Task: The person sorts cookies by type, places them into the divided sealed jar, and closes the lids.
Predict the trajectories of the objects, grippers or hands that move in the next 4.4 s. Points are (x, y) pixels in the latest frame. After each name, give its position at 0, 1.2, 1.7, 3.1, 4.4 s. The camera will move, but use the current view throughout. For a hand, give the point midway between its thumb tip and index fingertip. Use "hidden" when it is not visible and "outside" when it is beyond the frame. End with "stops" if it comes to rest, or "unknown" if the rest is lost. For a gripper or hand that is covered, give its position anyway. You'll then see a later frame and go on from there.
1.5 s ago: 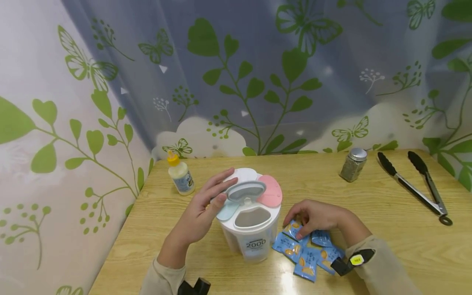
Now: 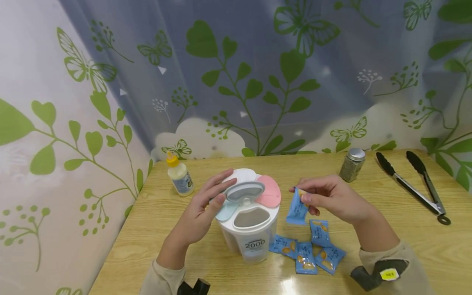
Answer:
right hand: (295, 193) (271, 199) (289, 204) (278, 237) (288, 232)

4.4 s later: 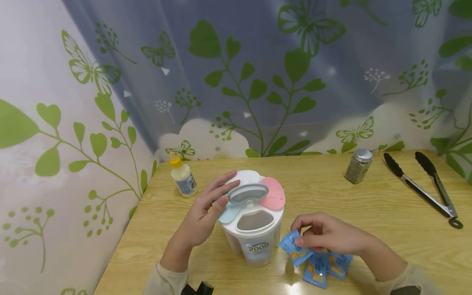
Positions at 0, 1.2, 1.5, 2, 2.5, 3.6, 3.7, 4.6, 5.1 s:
blue cookie packet: (294, 247) (261, 215) hidden hidden hidden hidden hidden hidden hidden
blue cookie packet: (325, 239) (325, 239) (325, 239) (325, 239) (325, 239) (327, 236) (326, 236) (325, 228) (319, 231)
right hand: (293, 235) (267, 206) (272, 210) (290, 217) (303, 215) (320, 224) (320, 225) (318, 218) (313, 217)

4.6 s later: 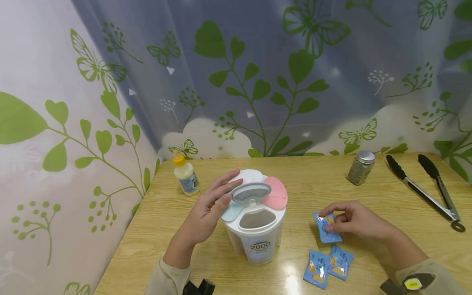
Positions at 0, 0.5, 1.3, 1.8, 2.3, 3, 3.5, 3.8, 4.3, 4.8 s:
blue cookie packet: (327, 227) (321, 229) (300, 222) (268, 204) (261, 210) hidden hidden hidden hidden hidden
right hand: (320, 218) (315, 218) (297, 205) (273, 193) (268, 200) (286, 215) (301, 237) (307, 247) (309, 251) (309, 256)

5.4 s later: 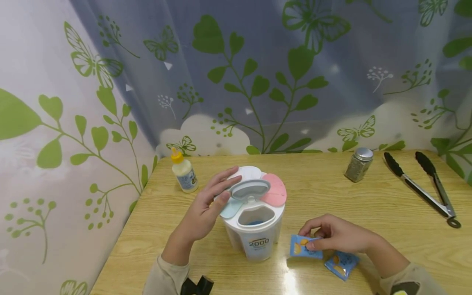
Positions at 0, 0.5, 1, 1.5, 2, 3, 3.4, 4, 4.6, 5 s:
blue cookie packet: (305, 247) (294, 241) (281, 227) (276, 213) (262, 199) hidden hidden hidden hidden hidden
right hand: (302, 237) (296, 232) (284, 209) (282, 200) (272, 189) (282, 213) (299, 235) (326, 245) (335, 253) (334, 250)

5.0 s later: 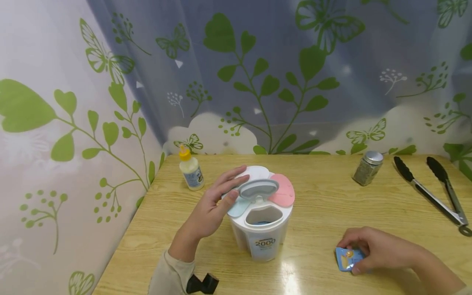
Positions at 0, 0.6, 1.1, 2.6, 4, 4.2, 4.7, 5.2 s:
blue cookie packet: (350, 259) (350, 256) (346, 255) (282, 195) hidden hidden hidden hidden
right hand: (340, 254) (341, 241) (339, 234) (290, 184) (278, 192) (276, 187) (277, 191) (276, 193)

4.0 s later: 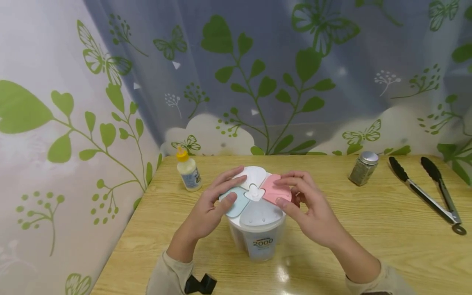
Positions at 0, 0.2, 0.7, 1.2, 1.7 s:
left hand: (242, 185) (246, 189) (252, 195) stops

